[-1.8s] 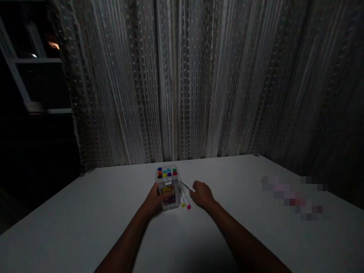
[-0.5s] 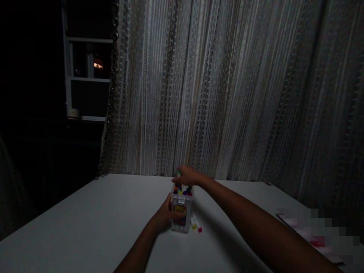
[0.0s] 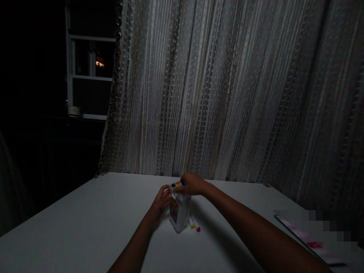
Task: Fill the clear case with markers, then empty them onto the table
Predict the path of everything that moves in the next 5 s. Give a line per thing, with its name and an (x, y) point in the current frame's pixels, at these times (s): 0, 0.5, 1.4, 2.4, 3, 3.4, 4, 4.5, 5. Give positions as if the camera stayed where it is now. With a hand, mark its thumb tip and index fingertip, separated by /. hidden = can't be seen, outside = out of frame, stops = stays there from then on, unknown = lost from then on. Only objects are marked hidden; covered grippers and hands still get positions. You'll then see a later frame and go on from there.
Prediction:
white marker with pink caps: (195, 222) (195, 222) (194, 214) (199, 174) (187, 186) hidden hidden hidden hidden
white marker with yellow caps: (191, 222) (191, 222) (191, 222) (191, 222) hidden hidden (193, 211) (202, 173) (193, 172)
left hand: (173, 195)/(171, 186) (173, 196)/(173, 182) (178, 200)/(178, 189) (181, 203)/(179, 192) (182, 202)/(180, 190) (180, 201)/(178, 190) stops
right hand: (174, 191)/(180, 184) (174, 195)/(183, 192) (197, 220)/(197, 215) (201, 161)/(202, 167) (187, 186)/(183, 182) (190, 182)/(185, 183) (197, 211)/(197, 210) (206, 160)/(207, 165) (192, 159)/(194, 164)

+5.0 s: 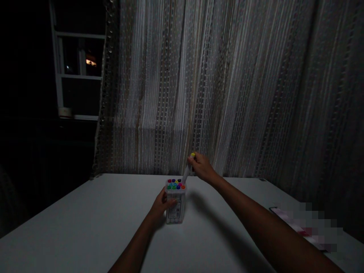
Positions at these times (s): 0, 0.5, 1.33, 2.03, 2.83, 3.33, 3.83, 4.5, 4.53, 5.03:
clear plastic marker case: (176, 202) (176, 202) (180, 205) (183, 205) (174, 202) (179, 205) (178, 205) (180, 207) stops
white marker with yellow caps: (188, 169) (180, 182) hidden hidden hidden hidden hidden hidden hidden hidden
bunch of white colored markers: hidden hidden (183, 204) (186, 206) (184, 207) (188, 210) (191, 212) (191, 211) (191, 210) (196, 209)
left hand: (176, 199)/(175, 188) (177, 199)/(175, 186) (176, 204)/(169, 187) (179, 205)/(171, 185) (171, 194)/(162, 182) (172, 194)/(165, 183) (171, 194)/(165, 184) (170, 192)/(170, 190) (170, 192)/(169, 191) (171, 195)/(168, 200)
right hand: (187, 156)/(189, 162) (179, 181)/(178, 184) (195, 186)/(192, 196) (202, 194)/(198, 200) (196, 200)/(192, 202) (192, 229)/(193, 207) (192, 228)/(193, 207) (193, 226)/(193, 207) (194, 226)/(194, 206) (201, 223)/(201, 198)

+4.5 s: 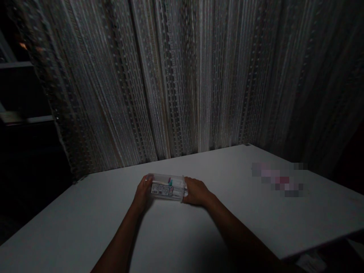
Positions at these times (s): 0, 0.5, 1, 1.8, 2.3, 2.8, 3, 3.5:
clear plastic marker case: (167, 187) (168, 189) (167, 190) (158, 197) (158, 197) (162, 195) (160, 196) (152, 194)
white marker with green caps: hidden hidden (204, 219) (206, 216) (204, 214) (189, 233) stops
white marker with light blue caps: hidden hidden (190, 213) (177, 215) (180, 217) (183, 220) (181, 214) (188, 206)
bunch of white colored markers: (178, 188) (183, 186) (186, 189) (188, 191) (191, 191) (195, 192) (192, 192) (191, 196)
left hand: (152, 177)/(154, 176) (154, 180)/(155, 184) (155, 180)/(154, 177) (197, 220)/(202, 214) (200, 218)/(202, 202) (161, 203)/(156, 183) (152, 199)/(149, 184) (144, 196)/(145, 180)
right hand: (182, 201)/(181, 184) (188, 197)/(187, 174) (195, 180)/(194, 182) (199, 174)/(195, 178) (204, 171)/(201, 178) (182, 230)/(181, 188) (174, 220)/(176, 183) (168, 212)/(171, 187)

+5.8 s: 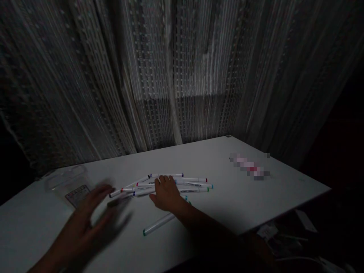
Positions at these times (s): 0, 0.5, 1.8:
white marker with green caps: (160, 223) (160, 223) (158, 209)
right hand: (149, 196)/(156, 183) (163, 187)/(170, 175) (177, 179)/(180, 168)

